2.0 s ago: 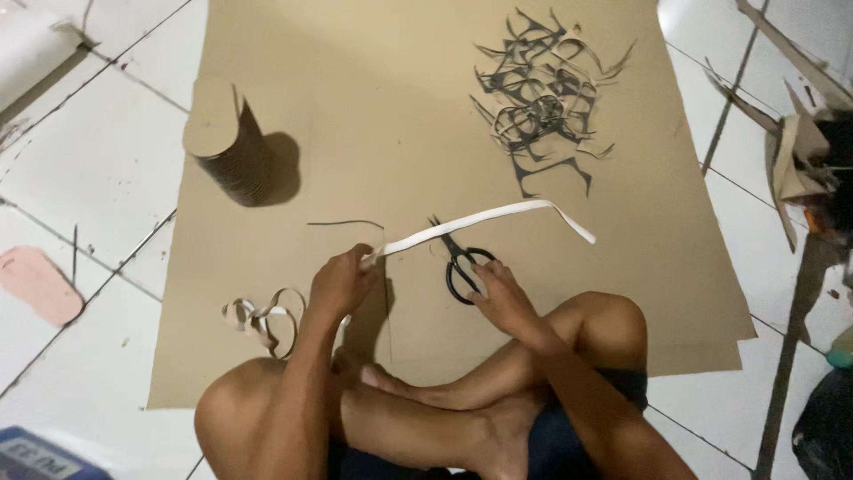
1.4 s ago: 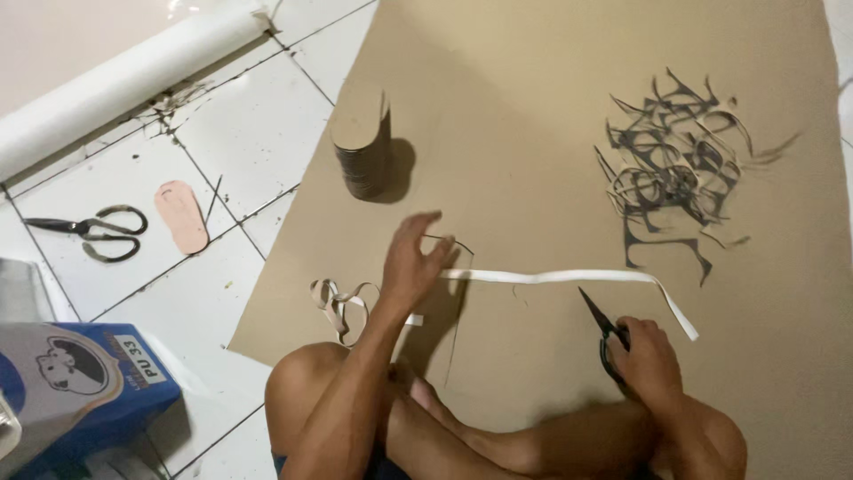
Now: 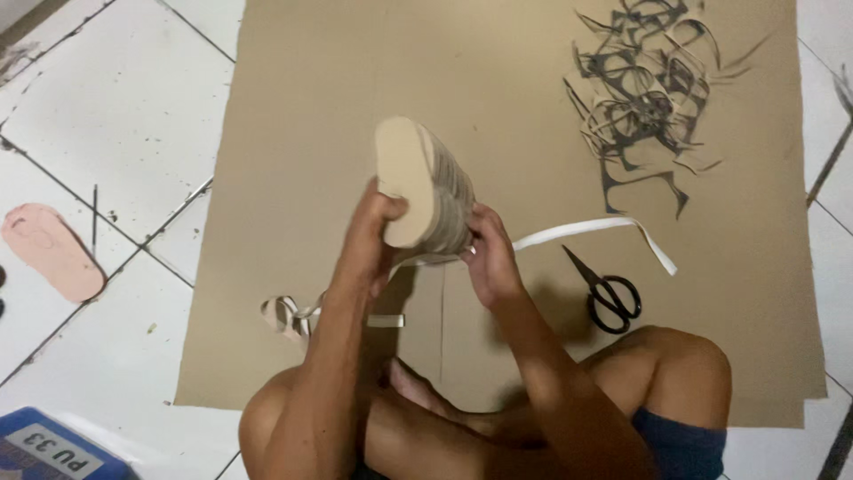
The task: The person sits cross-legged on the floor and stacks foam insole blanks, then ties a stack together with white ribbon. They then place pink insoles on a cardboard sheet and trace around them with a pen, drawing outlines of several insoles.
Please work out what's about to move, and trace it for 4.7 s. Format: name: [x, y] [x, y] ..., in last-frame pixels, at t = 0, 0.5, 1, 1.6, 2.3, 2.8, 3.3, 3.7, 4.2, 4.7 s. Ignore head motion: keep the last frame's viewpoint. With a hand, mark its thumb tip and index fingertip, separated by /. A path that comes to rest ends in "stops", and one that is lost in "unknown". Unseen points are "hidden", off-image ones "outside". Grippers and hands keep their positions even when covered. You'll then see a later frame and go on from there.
stack of tan foam insole blanks: [421, 187] [483, 257] [523, 266] [528, 264] [534, 272] [535, 277] [538, 293] [532, 282] [506, 284] [482, 288]
long white ribbon: [540, 237] [540, 237] [562, 234] [562, 262] [532, 238] [523, 235] [514, 241] [507, 249] [543, 226] [526, 218]
left hand: [392, 207]/[398, 171] [469, 279]/[459, 235] [499, 283]/[467, 229] [506, 277]/[471, 222] [461, 248]/[453, 232] [474, 273]/[471, 268] [471, 289]/[466, 275] [466, 272]/[435, 255] [490, 262]/[444, 244] [452, 284]/[442, 273]
right hand: [472, 214]/[467, 198] [507, 266]/[494, 247] [529, 265]/[528, 237] [603, 270]/[602, 284] [544, 267]/[533, 256] [536, 269]/[528, 258] [533, 280]/[526, 264] [533, 280]/[525, 268] [622, 229]/[617, 217] [504, 261]/[490, 264]

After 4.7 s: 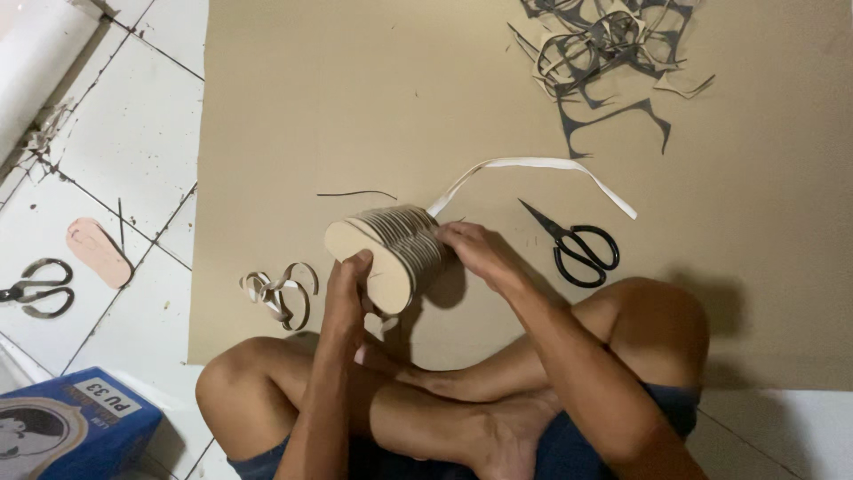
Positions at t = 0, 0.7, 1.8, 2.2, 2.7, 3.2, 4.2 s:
stack of tan foam insole blanks: [384, 255] [406, 222] [428, 182] [439, 182] [439, 186] [414, 183] [446, 199]
long white ribbon: [460, 184] [476, 171] [475, 165] [461, 133] [450, 131] [430, 182] [364, 163]
left hand: [361, 253]/[373, 246] [392, 214]/[402, 208] [427, 168]/[399, 168] [435, 176]/[397, 187] [434, 182]/[396, 194] [391, 183]/[372, 215] [447, 168]/[431, 163]
right hand: [437, 229]/[436, 234] [460, 194]/[445, 198] [487, 157]/[504, 150] [456, 117]/[473, 126] [454, 114]/[456, 128] [431, 204]/[433, 206] [438, 192]/[432, 177]

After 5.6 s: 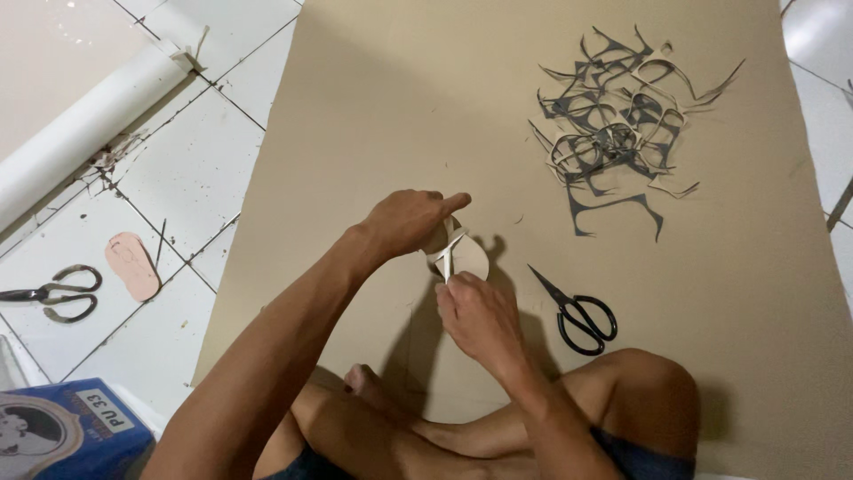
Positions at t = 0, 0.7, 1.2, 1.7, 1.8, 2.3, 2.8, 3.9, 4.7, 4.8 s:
stack of tan foam insole blanks: [457, 253] [441, 322] [455, 376] [447, 372] [447, 373] [455, 375] [448, 362] stops
long white ribbon: [448, 253] [441, 321] [457, 369] [444, 366] [444, 367] [455, 368] [424, 382] [429, 374] stops
left hand: [434, 228]/[460, 204] [411, 336]/[408, 315] [430, 380]/[427, 365] [420, 373]/[422, 354] [411, 377]/[420, 354] [406, 391]/[422, 358] [420, 382]/[419, 392] [422, 374]/[420, 338] [396, 384]/[399, 357] [396, 385]/[400, 360]
right hand: [442, 288]/[452, 297] [482, 311]/[499, 318] [475, 375]/[476, 337] [462, 374]/[459, 363] [466, 375]/[463, 364] [467, 370]/[470, 370] [420, 411]/[424, 400] [436, 390]/[445, 368] [465, 376]/[461, 371] [466, 373]/[463, 363]

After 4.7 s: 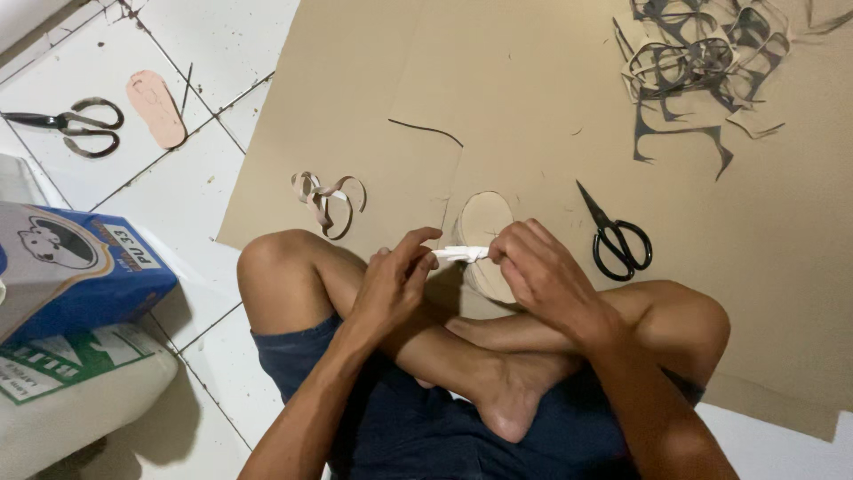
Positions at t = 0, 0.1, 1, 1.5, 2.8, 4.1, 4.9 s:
stack of tan foam insole blanks: [488, 245] [488, 245] [381, 289] outside hidden outside hidden
long white ribbon: [464, 253] [464, 252] [355, 339] outside hidden outside hidden
black scissors: [614, 239] [614, 239] [614, 239] hidden [600, 227] [384, 249] [292, 266]
left hand: [431, 257]/[438, 232] [430, 258]/[437, 236] [406, 319]/[358, 261] outside [433, 205]/[427, 183] [247, 267]/[231, 238] [268, 315]/[229, 295]
right hand: [505, 257]/[503, 251] [505, 255]/[505, 245] [439, 354]/[448, 253] [445, 255]/[438, 232] [616, 245]/[623, 229] [358, 292]/[358, 267] [770, 278]/[800, 236]

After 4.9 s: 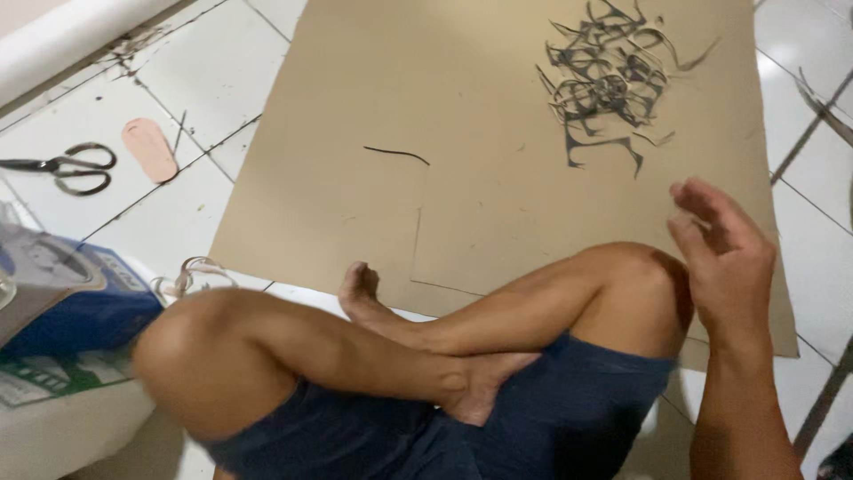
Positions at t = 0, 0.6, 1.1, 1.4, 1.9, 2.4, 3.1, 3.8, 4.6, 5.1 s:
black scissors: [282, 273] [218, 292] [218, 292] [218, 292] [218, 292] [218, 292] [216, 284] [214, 276] hidden hidden
pink insole template: [149, 149] [149, 149] [149, 149] [149, 149] [149, 149] [149, 149] [149, 149] [149, 149] [144, 127] [144, 140]
pile of foam offcuts: [604, 88] [604, 88] [604, 88] [624, 92] [608, 79] stops
left hand: [253, 338]/[213, 320] [342, 267]/[335, 238] [409, 237]/[394, 201] [403, 235]/[392, 208] [321, 194]/[318, 183] [493, 255]/[472, 232] [262, 52]/[251, 64] [236, 288]/[238, 281] [172, 125]/[123, 131] [125, 138]/[137, 149]
right hand: [676, 225]/[688, 191] [481, 264]/[468, 227] [466, 231]/[452, 199] [607, 144]/[633, 127] [386, 226]/[388, 203] [495, 22]/[495, 74] [478, 39]/[493, 66] [373, 156]/[387, 126] outside [202, 135]/[181, 127]

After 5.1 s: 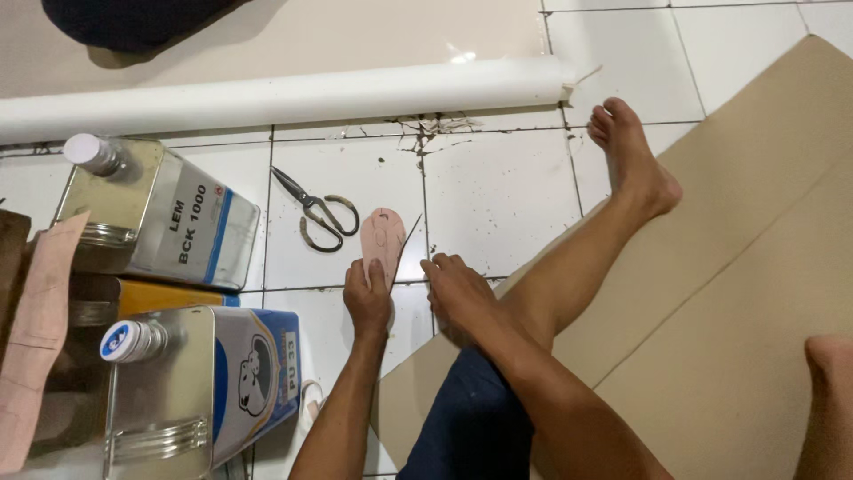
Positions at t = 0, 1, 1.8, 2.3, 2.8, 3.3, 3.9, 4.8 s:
pink insole template: [382, 244] [360, 235] [612, 350] [585, 362] [571, 346] [611, 362] [659, 420] [620, 437]
pink insole template with scribbles: hidden hidden hidden hidden hidden [592, 339] [545, 331] [538, 326]
thin dark pen refill: [411, 232] [655, 342] [634, 456] [587, 429] [576, 413] [613, 447] [708, 474] outside
left hand: [371, 252]/[372, 257] [361, 245]/[366, 244] [599, 375]/[595, 361] [582, 382]/[583, 361] [571, 365]/[569, 345] [587, 370]/[590, 355] [534, 348]/[533, 330] [613, 342]/[600, 295]
right hand: [436, 291]/[423, 265] [650, 343]/[639, 323] [633, 470]/[636, 450] [573, 430]/[568, 422] [566, 410]/[560, 400] [603, 418]/[597, 416] [685, 470]/[681, 466] [658, 475]/[673, 463]

